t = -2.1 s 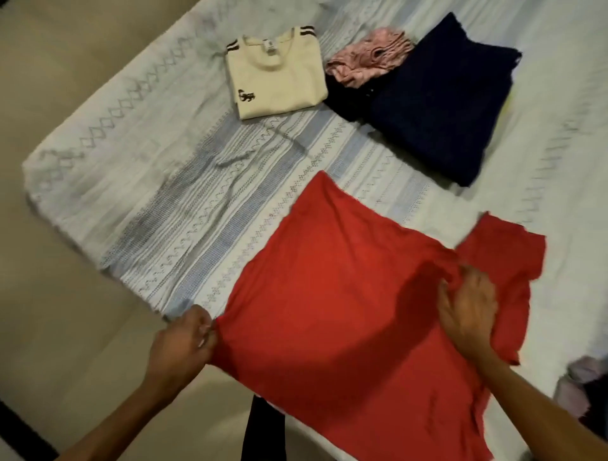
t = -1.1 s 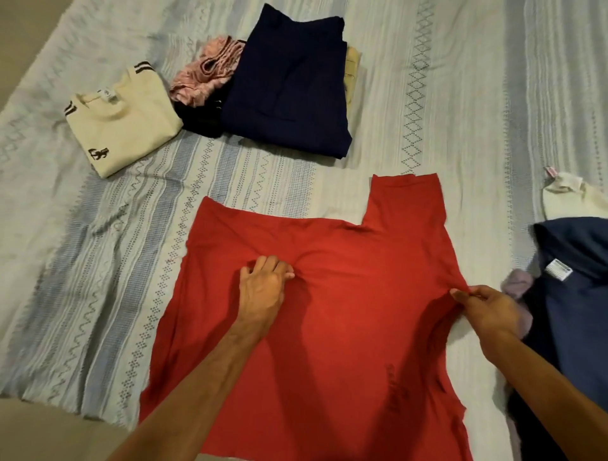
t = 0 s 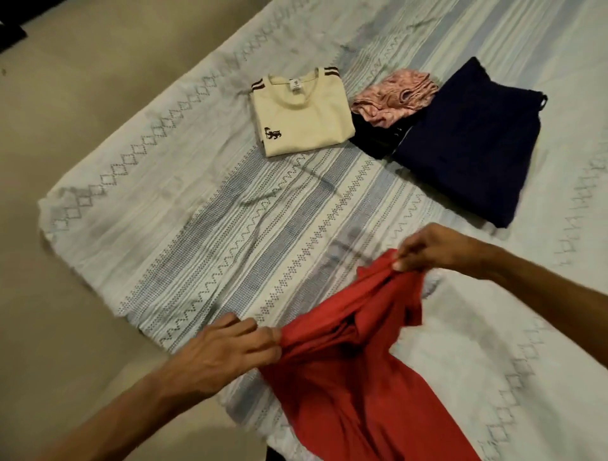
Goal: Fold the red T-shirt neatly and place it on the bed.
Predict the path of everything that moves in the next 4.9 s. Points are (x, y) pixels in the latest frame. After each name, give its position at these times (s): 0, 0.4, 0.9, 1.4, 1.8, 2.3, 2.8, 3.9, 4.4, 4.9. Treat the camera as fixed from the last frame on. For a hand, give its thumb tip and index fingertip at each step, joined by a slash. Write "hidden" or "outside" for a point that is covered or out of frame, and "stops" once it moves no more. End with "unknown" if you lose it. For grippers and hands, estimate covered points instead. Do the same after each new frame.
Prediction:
red T-shirt: (356, 366) outside hidden hidden hidden hidden outside (436, 383) (439, 382) (437, 370)
left hand: (265, 350)/(284, 353) outside/(496, 449) unknown
right hand: (405, 271)/(404, 269) outside unknown

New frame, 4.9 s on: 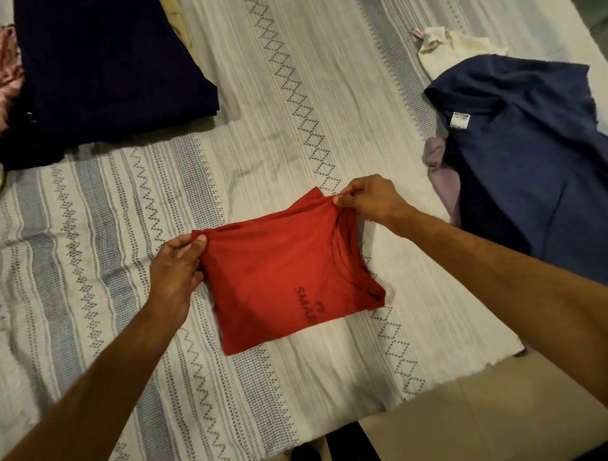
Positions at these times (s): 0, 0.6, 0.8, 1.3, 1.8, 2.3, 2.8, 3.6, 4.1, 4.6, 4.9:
red T-shirt: (283, 274) (275, 257) (276, 256) (273, 259) (278, 271) (281, 267) (259, 285) (207, 373) (211, 373) (198, 405) (179, 440)
left hand: (203, 236)/(195, 233) (183, 220)/(189, 222) (197, 232)/(206, 251) (235, 316)/(226, 326) (235, 337)/(218, 335) (216, 259)/(187, 231) (206, 277)/(210, 261) (164, 390)/(176, 356) (174, 408)/(186, 365) (133, 458)/(158, 401) outside
right hand: (335, 200)/(340, 200) (333, 162)/(339, 172) (350, 189)/(357, 193) (367, 284)/(368, 285) (381, 295)/(379, 297) (265, 336)/(268, 341) (238, 359)/(246, 349) (205, 425)/(237, 392) (219, 417)/(239, 386) outside/(236, 440) outside

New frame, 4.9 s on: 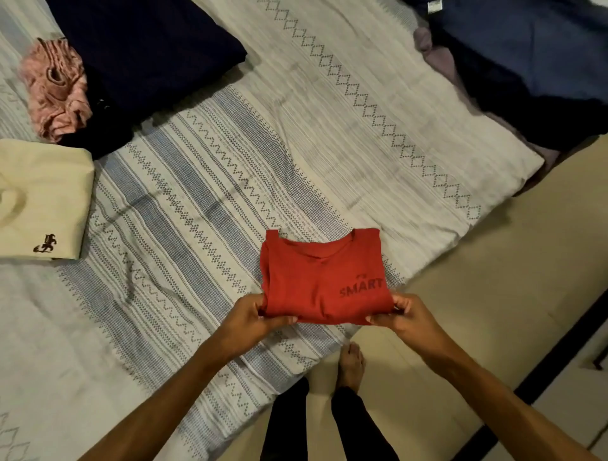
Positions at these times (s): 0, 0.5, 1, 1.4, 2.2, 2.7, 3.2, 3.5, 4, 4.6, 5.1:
red T-shirt: (325, 280) (314, 337) (314, 331) (317, 321) (239, 269) (200, 243) (204, 244) (174, 229) outside (76, 197) (90, 209)
left hand: (297, 327)/(293, 325) (288, 403)/(280, 382) (291, 376)/(277, 381) (289, 338)/(285, 329) (140, 318)/(146, 274) (169, 283)/(176, 276) (205, 269)/(188, 270) (131, 241)/(123, 244) outside (34, 215)/(43, 217) (56, 242)/(65, 244)
right hand: (366, 325)/(359, 304) (360, 399)/(356, 374) (352, 377)/(354, 365) (342, 330)/(345, 334) (182, 268)/(190, 239) (219, 238)/(228, 223) (223, 236)/(232, 234) (138, 180)/(141, 180) outside (56, 172)/(73, 171) (82, 181)/(92, 178)

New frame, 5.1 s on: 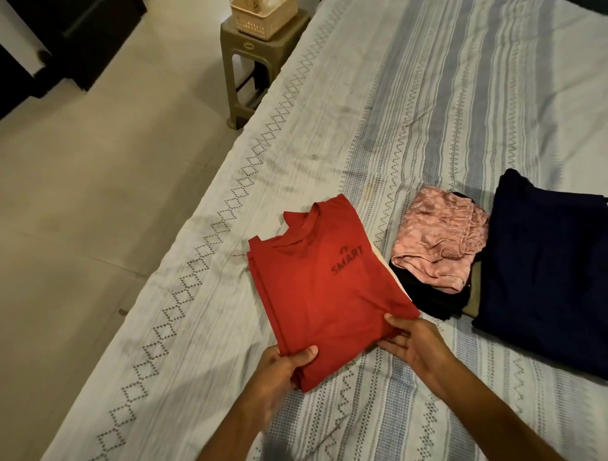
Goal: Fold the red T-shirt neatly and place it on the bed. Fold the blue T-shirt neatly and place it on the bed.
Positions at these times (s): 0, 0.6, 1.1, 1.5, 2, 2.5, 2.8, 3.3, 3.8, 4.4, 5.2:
red T-shirt: (328, 288) (328, 286) (315, 264) stops
left hand: (320, 352)/(312, 340) (336, 371)/(330, 361) outside outside outside outside outside outside outside unknown
right hand: (382, 320)/(383, 314) (408, 342)/(403, 338) outside outside outside outside outside outside outside unknown

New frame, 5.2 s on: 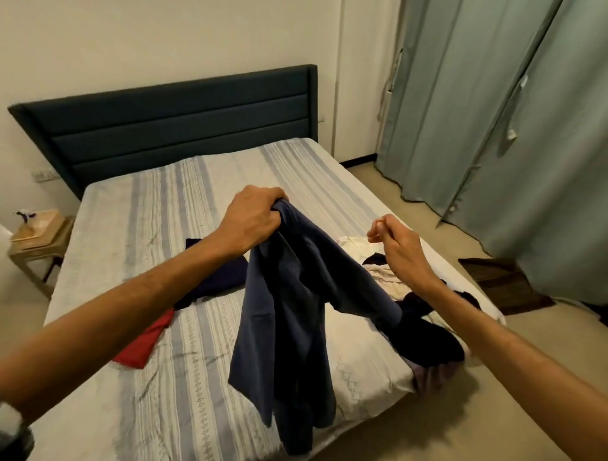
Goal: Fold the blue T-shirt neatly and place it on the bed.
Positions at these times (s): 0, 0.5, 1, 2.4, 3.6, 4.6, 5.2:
blue T-shirt: (295, 309) (307, 252) (349, 251) (376, 282) outside outside (135, 370)
left hand: (272, 213)/(286, 208) (299, 183)/(317, 182) (292, 187)/(291, 203) (361, 231)/(345, 229) outside outside (158, 252)/(162, 247)
right hand: (378, 226)/(370, 234) (329, 238)/(330, 219) (404, 133)/(408, 138) (492, 268)/(487, 275) outside outside (217, 394)/(210, 398)

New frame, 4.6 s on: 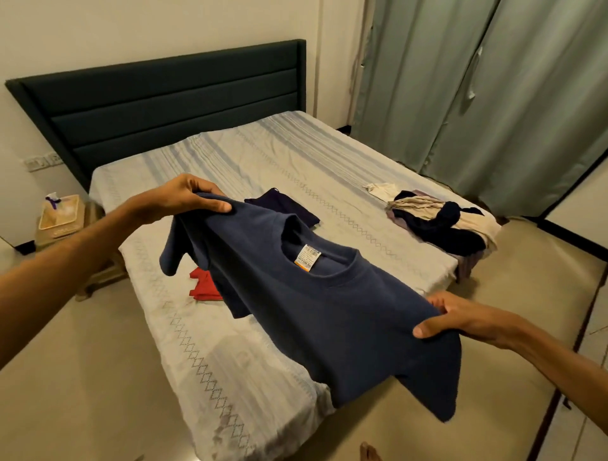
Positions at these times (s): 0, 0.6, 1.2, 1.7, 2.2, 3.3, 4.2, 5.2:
blue T-shirt: (313, 309) (319, 269) (384, 259) (384, 269) (374, 273) (341, 293) (351, 276) (352, 282)
left hand: (228, 208)/(231, 208) (315, 175)/(313, 173) (376, 213)/(373, 213) (363, 239)/(356, 228) (309, 278)/(298, 275) (267, 291)/(256, 285) (370, 290)/(359, 281) (322, 274)/(320, 276)
right hand: (411, 336)/(405, 332) (403, 253)/(397, 257) (443, 243)/(447, 253) (439, 261)/(450, 262) (386, 322)/(393, 333) (346, 389)/(347, 391) (415, 262)/(418, 255) (369, 238)/(372, 236)

